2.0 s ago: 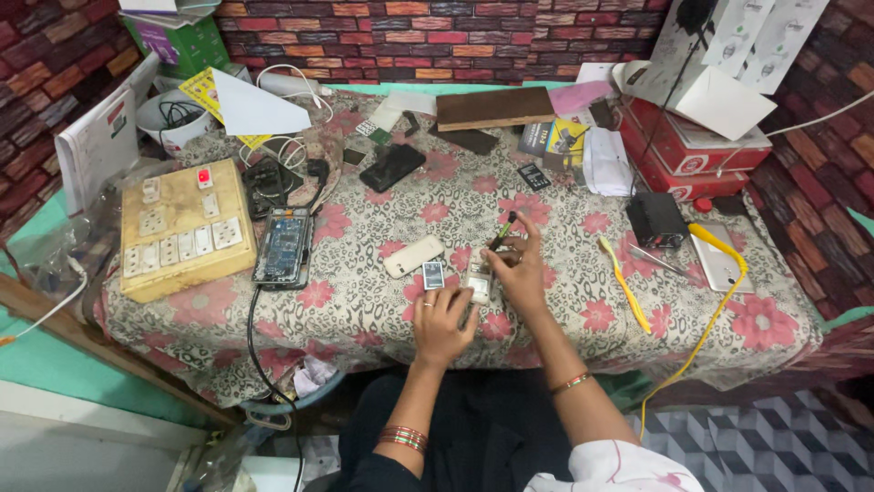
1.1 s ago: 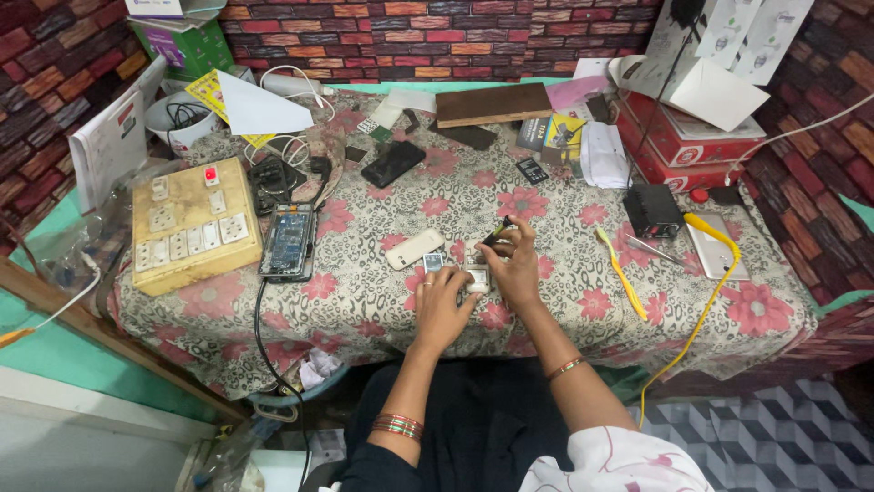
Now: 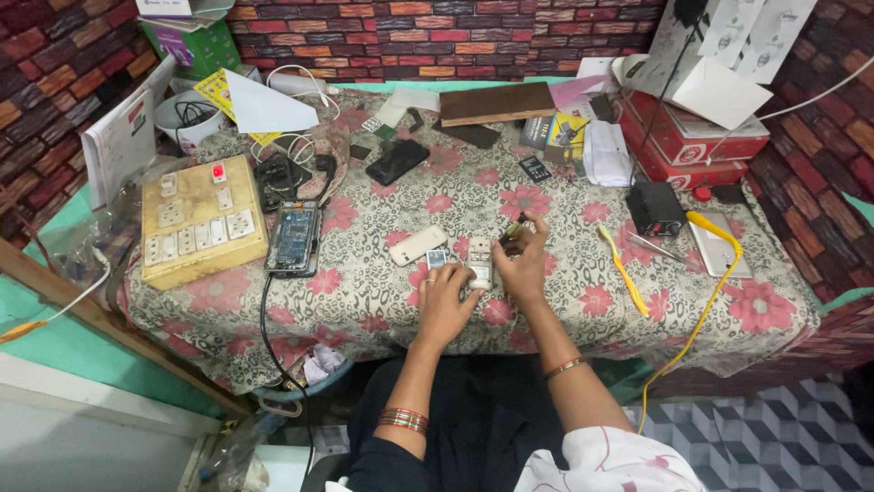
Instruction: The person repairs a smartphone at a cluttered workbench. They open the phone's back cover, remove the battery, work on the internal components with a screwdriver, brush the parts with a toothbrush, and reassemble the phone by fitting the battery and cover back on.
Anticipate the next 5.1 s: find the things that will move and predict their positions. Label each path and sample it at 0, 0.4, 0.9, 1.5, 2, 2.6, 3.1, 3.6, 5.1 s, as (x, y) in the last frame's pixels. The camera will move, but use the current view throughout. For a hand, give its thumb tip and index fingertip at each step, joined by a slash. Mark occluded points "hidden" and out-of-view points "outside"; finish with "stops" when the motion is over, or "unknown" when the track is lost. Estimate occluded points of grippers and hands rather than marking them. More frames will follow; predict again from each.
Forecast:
left hand: (483, 293)/(472, 277) (482, 293)/(471, 277) (477, 295)/(471, 278) (476, 295)/(472, 280) (476, 295)/(472, 280) (475, 294)/(464, 259) (476, 294)/(465, 262) (476, 292)/(470, 275) (481, 294)/(477, 276)
right hand: (492, 243)/(526, 213) (495, 242)/(530, 214) (495, 242)/(531, 213) (492, 247)/(521, 217) (489, 245)/(519, 218) (482, 253)/(515, 218) (486, 249)/(521, 217) (490, 249)/(519, 213) (511, 259)/(541, 219)

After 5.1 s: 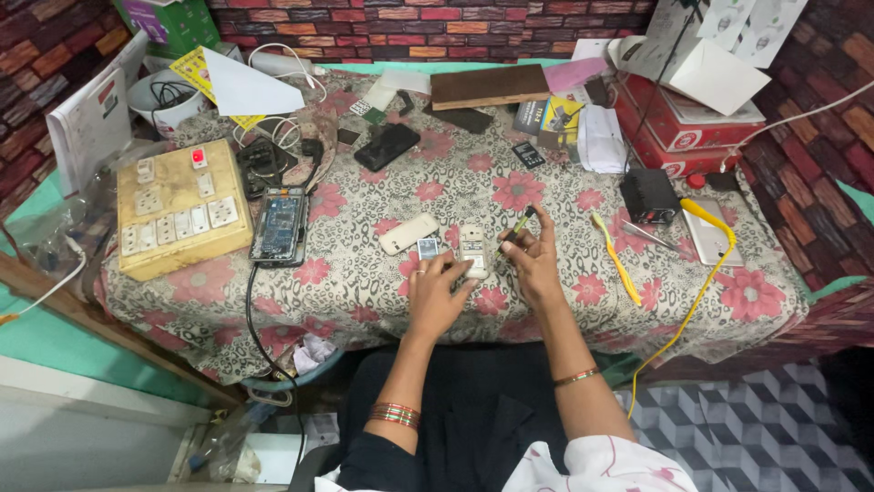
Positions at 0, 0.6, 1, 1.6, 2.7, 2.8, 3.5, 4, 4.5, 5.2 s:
green and black screwdriver: (518, 225) (524, 223) (535, 222) (534, 223) (509, 232) (506, 231) (493, 218) (478, 225) (447, 219) (433, 226)
left hand: (473, 283)/(469, 265) (466, 284)/(466, 270) (464, 285)/(460, 272) (464, 286)/(463, 273) (471, 287)/(470, 272) (471, 287)/(470, 272) (471, 288)/(468, 274) (464, 254)/(453, 228) (455, 236)/(432, 203) (445, 238)/(419, 212)
right hand: (504, 248)/(533, 206) (509, 242)/(543, 203) (513, 232)/(555, 212) (512, 230)/(552, 213) (491, 244)/(520, 224) (491, 246)/(514, 224) (481, 235)/(507, 203) (474, 241)/(488, 214) (473, 237)/(504, 199) (662, 236)/(671, 231)

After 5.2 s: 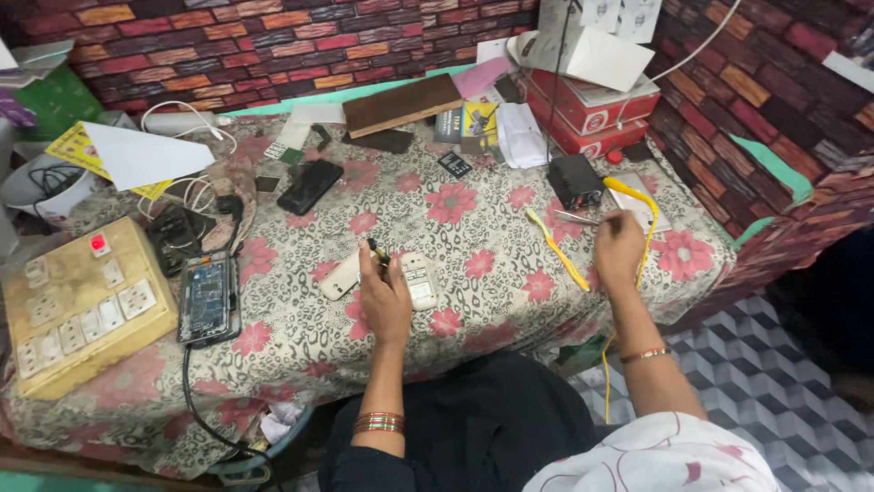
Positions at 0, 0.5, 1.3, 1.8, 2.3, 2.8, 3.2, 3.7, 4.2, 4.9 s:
yellow soldering iron: (621, 187) (631, 191) (467, 238) (461, 247) (473, 243) (479, 245) (475, 248) (461, 250) (470, 247) (477, 241)
right hand: (601, 215)/(607, 208) (636, 189)/(647, 181) (481, 229)/(484, 222) (468, 244)/(470, 235) (476, 239)/(474, 233) (483, 238)/(482, 233) (482, 237)/(477, 231) (470, 239)/(464, 238) (480, 234)/(474, 233) (484, 234)/(481, 231)

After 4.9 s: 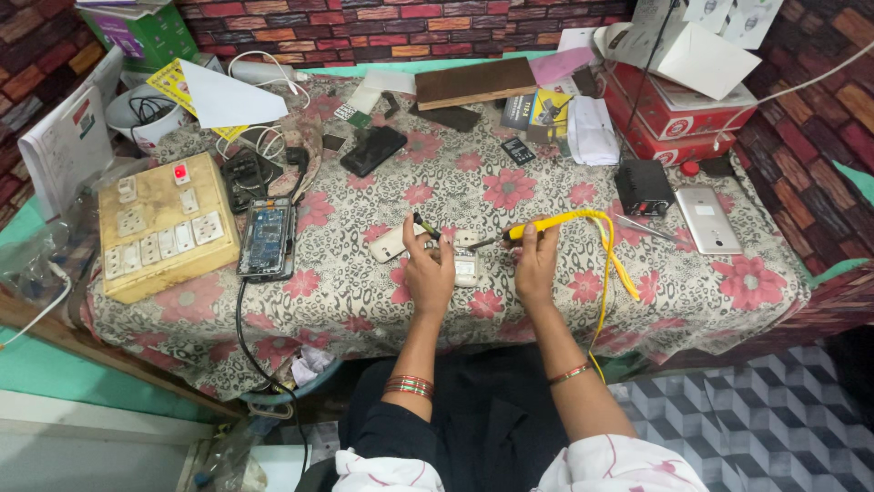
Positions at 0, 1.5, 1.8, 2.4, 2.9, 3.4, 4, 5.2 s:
yellow soldering iron: (526, 230) (516, 233) (516, 233) (528, 233) (556, 240) (728, 225) (697, 198) (695, 200)
yellow toothbrush: (613, 257) (613, 257) (613, 257) (613, 257) (613, 257) (613, 257) (613, 257) (500, 262)
right hand: (532, 226)/(529, 222) (523, 230)/(519, 225) (523, 230)/(519, 226) (534, 228)/(528, 227) (562, 238)/(558, 233) (733, 211)/(740, 208) (685, 186)/(702, 187) (518, 273)/(502, 260)

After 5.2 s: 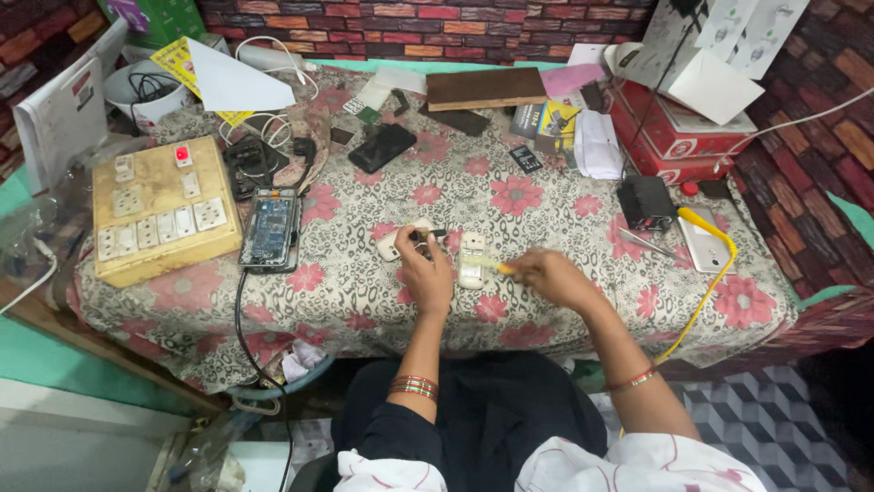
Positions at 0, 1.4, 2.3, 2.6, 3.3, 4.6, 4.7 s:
green and black screwdriver: (426, 235) (411, 261) (442, 255) (441, 251) hidden (417, 250) (417, 250)
yellow toothbrush: (503, 268) (501, 257) (499, 242) (497, 242) (505, 237) (502, 266) (504, 276)
left hand: (431, 238)/(411, 225) (482, 262)/(441, 232) (496, 282)/(459, 246) (498, 278)/(453, 238) (495, 269)/(451, 245) (481, 276)/(458, 243) (480, 277)/(456, 242)
right hand: (516, 279)/(502, 266) (513, 270)/(506, 254) (508, 253)/(501, 240) (507, 251)/(501, 239) (511, 254)/(513, 238) (515, 277)/(507, 267) (519, 288)/(512, 276)

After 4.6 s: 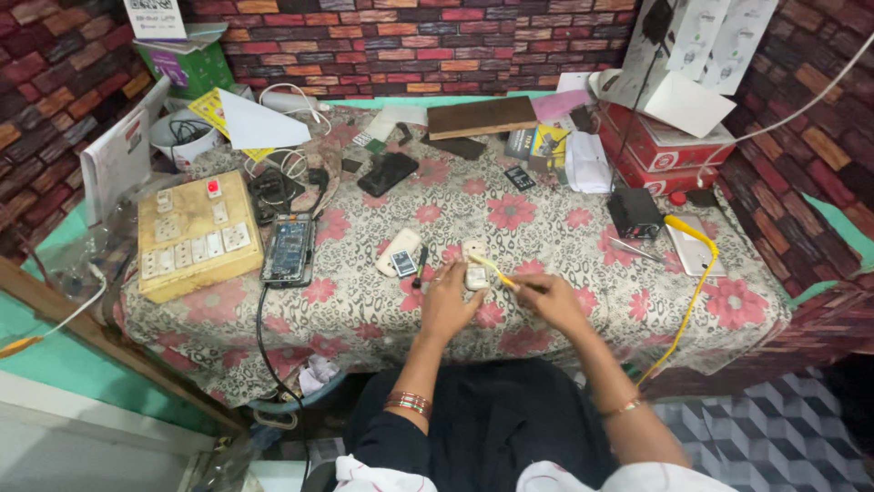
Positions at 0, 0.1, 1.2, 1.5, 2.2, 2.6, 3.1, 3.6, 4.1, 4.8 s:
yellow toothbrush: (503, 277) (505, 287) (516, 276) (505, 285) (496, 258) (508, 266) (503, 305) (482, 260) (514, 293) (525, 283)
left hand: (485, 290)/(462, 259) (485, 290)/(460, 258) (486, 289)/(462, 256) (487, 290)/(461, 254) (487, 289)/(473, 273) (488, 288)/(473, 272) (487, 288)/(472, 273) (492, 286)/(455, 241) (492, 294)/(479, 267) (488, 293)/(474, 273)
right hand: (518, 289)/(510, 280) (523, 300)/(516, 289) (536, 290)/(526, 278) (524, 299)/(518, 285) (508, 271)/(504, 259) (514, 284)/(516, 274) (506, 328)/(507, 319) (494, 270)/(493, 266) (535, 308)/(525, 294) (543, 296)/(536, 281)

